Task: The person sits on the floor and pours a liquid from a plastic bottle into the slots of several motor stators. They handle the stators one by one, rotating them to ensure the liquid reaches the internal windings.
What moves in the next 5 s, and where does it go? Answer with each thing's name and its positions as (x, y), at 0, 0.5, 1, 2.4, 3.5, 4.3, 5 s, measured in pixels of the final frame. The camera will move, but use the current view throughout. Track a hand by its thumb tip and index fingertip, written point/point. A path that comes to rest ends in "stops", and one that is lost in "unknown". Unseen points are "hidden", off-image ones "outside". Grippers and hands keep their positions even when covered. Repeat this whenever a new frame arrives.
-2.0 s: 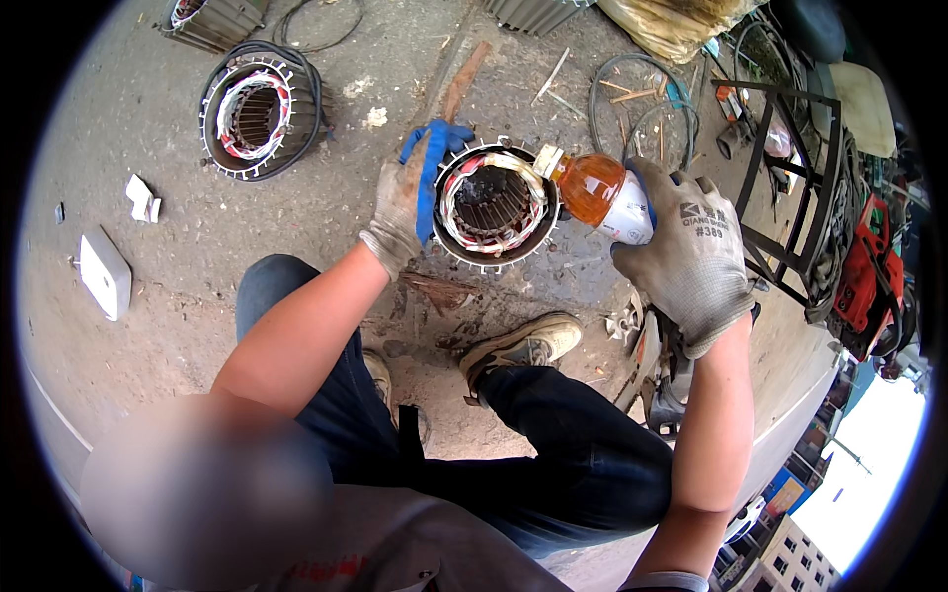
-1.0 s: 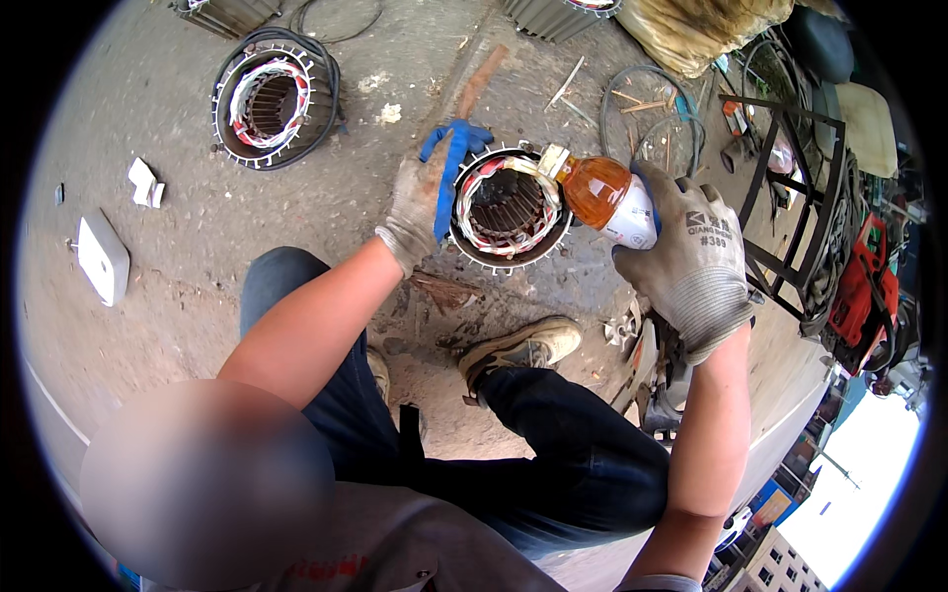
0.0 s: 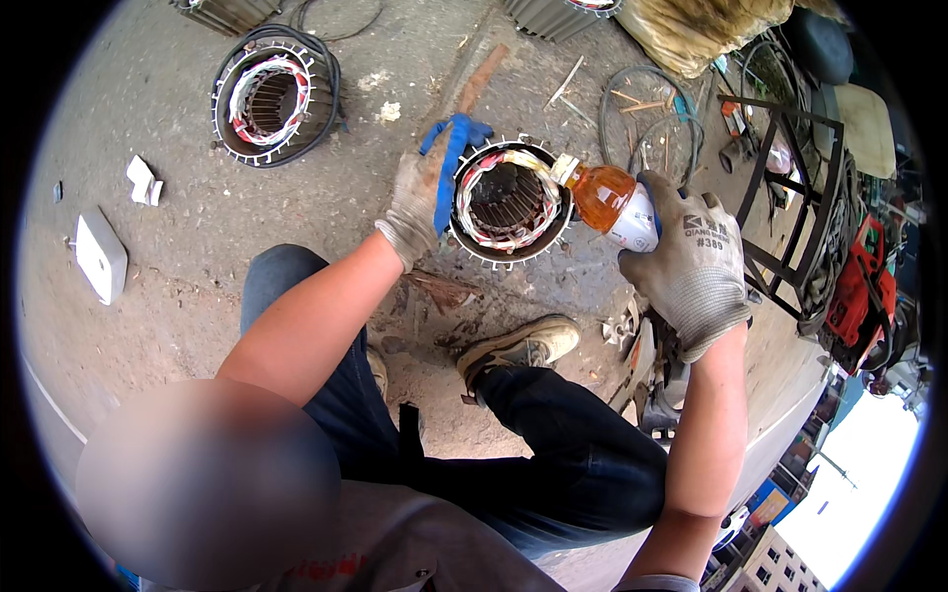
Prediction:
plastic bottle of amber liquid: (624, 210) (619, 223) (625, 217) (631, 143) (614, 161) (628, 158) (620, 160)
large dark-rimmed motor stator: (508, 203) (503, 186) (502, 170) (464, 136) (481, 132) stops
left hand: (460, 116)/(484, 134) (455, 98)/(474, 112) (439, 82)/(466, 104) (516, 172)/(409, 139) (542, 176)/(412, 149) (545, 181)/(416, 148) (544, 182)/(409, 153)
right hand: (645, 253)/(653, 181) (628, 264)/(645, 200) (609, 246)/(633, 185) (632, 186)/(614, 105) (634, 188)/(596, 110) (654, 183)/(615, 105) (648, 185)/(610, 108)

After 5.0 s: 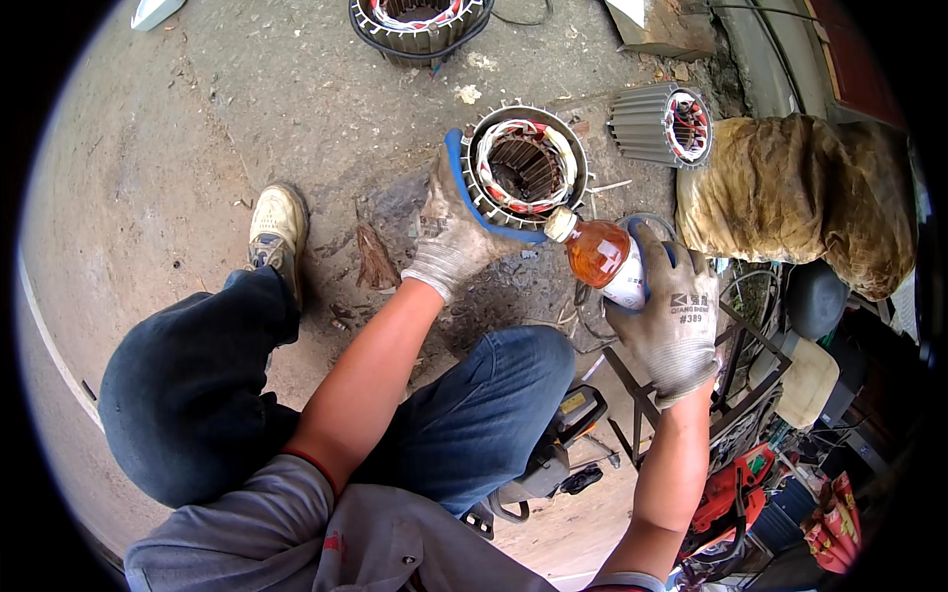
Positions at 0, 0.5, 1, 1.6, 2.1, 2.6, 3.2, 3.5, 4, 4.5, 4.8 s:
plastic bottle of amber liquid: (616, 266) (624, 268) (630, 269) (635, 264) (637, 264) (640, 258) (643, 243) (634, 263) (626, 269) (595, 259) (587, 255)
right hand: (622, 301)/(640, 224) (635, 306)/(651, 227) (638, 307)/(656, 229) (640, 300)/(662, 228) (640, 301)/(663, 228) (644, 297)/(670, 224) (647, 287)/(677, 218) (638, 300)/(665, 230) (631, 306)/(657, 231) (613, 292)/(626, 213) (604, 292)/(616, 210)

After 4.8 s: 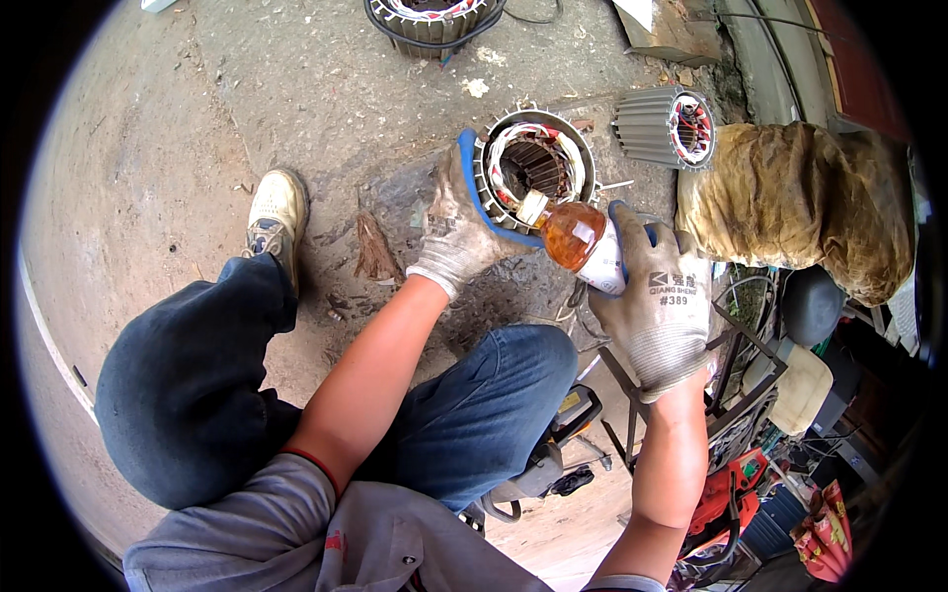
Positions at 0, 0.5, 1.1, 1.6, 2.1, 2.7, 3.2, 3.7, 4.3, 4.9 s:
plastic bottle of amber liquid: (591, 250) (586, 232) (583, 227) (584, 222) (584, 219) (588, 219) (599, 204) (607, 198) (614, 195) (622, 196)
large dark-rimmed motor stator: (535, 172) (537, 176) (537, 180) (537, 186) (538, 191) stops
left hand: (544, 248)/(480, 137) (537, 251)/(478, 140) (538, 254)/(477, 143) (545, 254)/(491, 153) (538, 263)/(486, 156) (539, 260)/(497, 162) (538, 261)/(492, 164) (540, 261)/(490, 161) (540, 258)/(501, 166) (539, 262)/(502, 165)
right hand: (607, 288)/(621, 207) (605, 270)/(619, 191) (600, 271)/(617, 191) (601, 265)/(621, 185) (602, 260)/(621, 181) (607, 262)/(624, 184) (612, 251)/(633, 174) (617, 242)/(638, 172) (629, 238)/(649, 169) (640, 241)/(655, 179)

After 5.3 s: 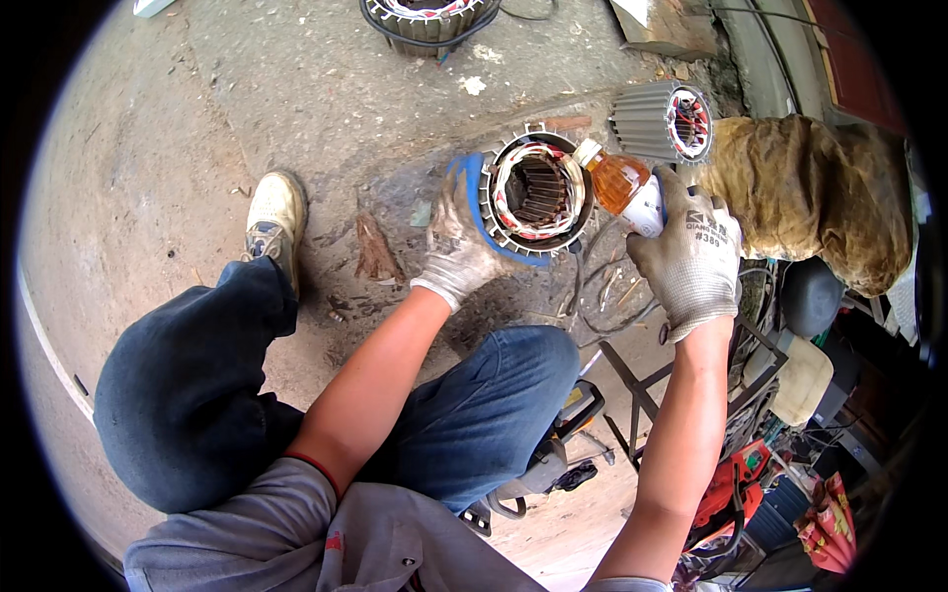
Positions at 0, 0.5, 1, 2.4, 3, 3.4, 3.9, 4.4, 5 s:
plastic bottle of amber liquid: (634, 197) (644, 204) (648, 228) (611, 279) (642, 280) (603, 271) (597, 248) (633, 283) (610, 279)
left hand: (540, 254)/(506, 169) (534, 263)/(484, 160) (536, 264)/(507, 165) (533, 261)/(497, 158) (535, 262)/(485, 156) (537, 257)/(490, 160) (542, 264)/(501, 161) (540, 255)/(501, 167) (540, 262)/(494, 162)
right hand: (647, 239)/(666, 169) (662, 247)/(677, 179) (669, 262)/(678, 205) (635, 317)/(643, 241) (657, 318)/(671, 247) (629, 309)/(633, 235) (621, 288)/(628, 209) (650, 325)/(663, 251) (630, 317)/(639, 241)

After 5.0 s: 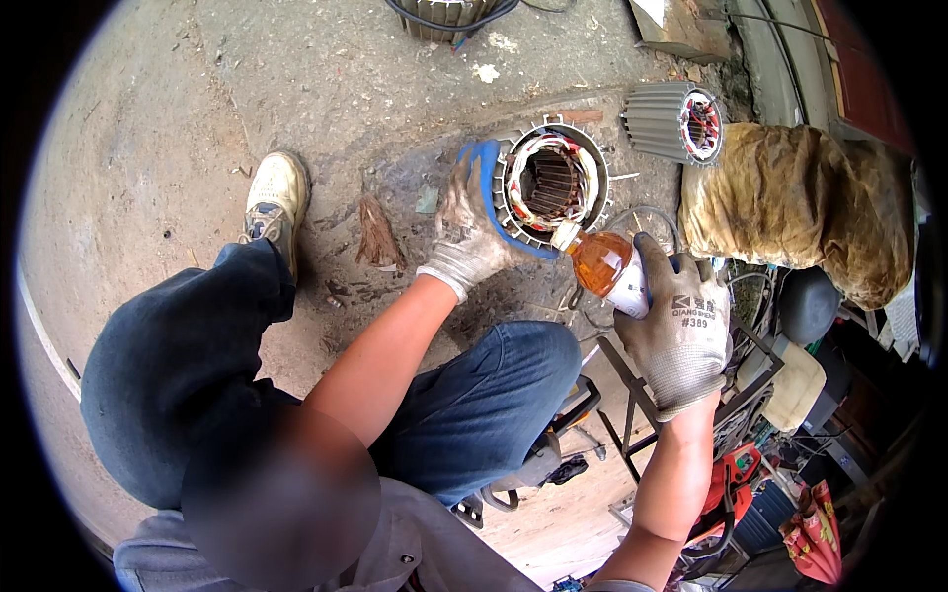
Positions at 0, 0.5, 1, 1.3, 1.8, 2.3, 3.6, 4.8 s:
plastic bottle of amber liquid: (618, 275) (604, 224) (605, 202) (619, 184) (643, 195) (649, 228) (534, 283) (679, 304)
large dark-rimmed motor stator: (551, 182) (551, 184) (549, 184) (550, 185) (549, 184) (549, 184) (508, 169) (693, 247)
left hand: (545, 254)/(504, 152) (548, 250)/(508, 153) (550, 248)/(507, 152) (550, 247)/(517, 155) (548, 248)/(521, 158) (546, 246)/(522, 160) (473, 117)/(491, 99) (698, 176)/(699, 185)
right hand: (635, 314)/(649, 240) (628, 267)/(637, 191) (628, 244)/(638, 172) (641, 227)/(653, 161) (659, 236)/(675, 175) (653, 267)/(674, 208) (512, 303)/(542, 255) (687, 304)/(694, 290)

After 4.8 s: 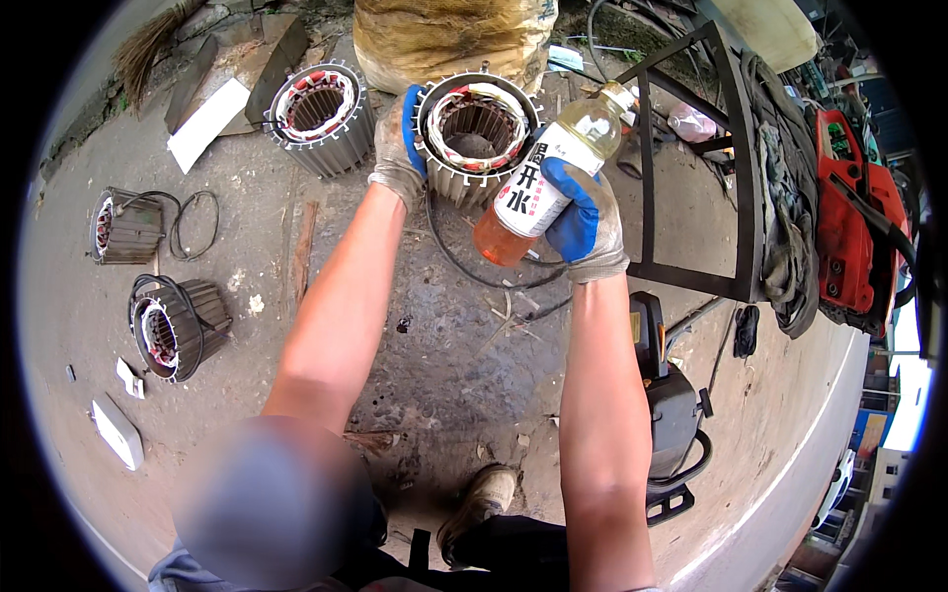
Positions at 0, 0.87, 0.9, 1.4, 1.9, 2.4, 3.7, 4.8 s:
plastic bottle of amber liquid: (551, 178) (595, 211) (595, 213) (599, 291) (606, 318) (577, 299) (564, 273) (611, 282)
small silver finned motor stator: (323, 117) (323, 117) (323, 117) (323, 115) (327, 128) (331, 136) (320, 171) (365, 375)
left hand: (408, 88)/(425, 84) (334, 173)/(304, 153) (314, 172)/(280, 149) (333, 163)/(321, 131) (351, 166)/(325, 128) (375, 171)/(302, 152) (277, 187)/(287, 173) (308, 358)/(288, 352)
right hand: (552, 168)/(544, 144) (589, 208)/(581, 177) (594, 214)/(587, 181) (604, 312)/(595, 243) (604, 347)/(602, 271) (558, 326)/(557, 270) (535, 293)/(551, 241) (596, 292)/(599, 230)

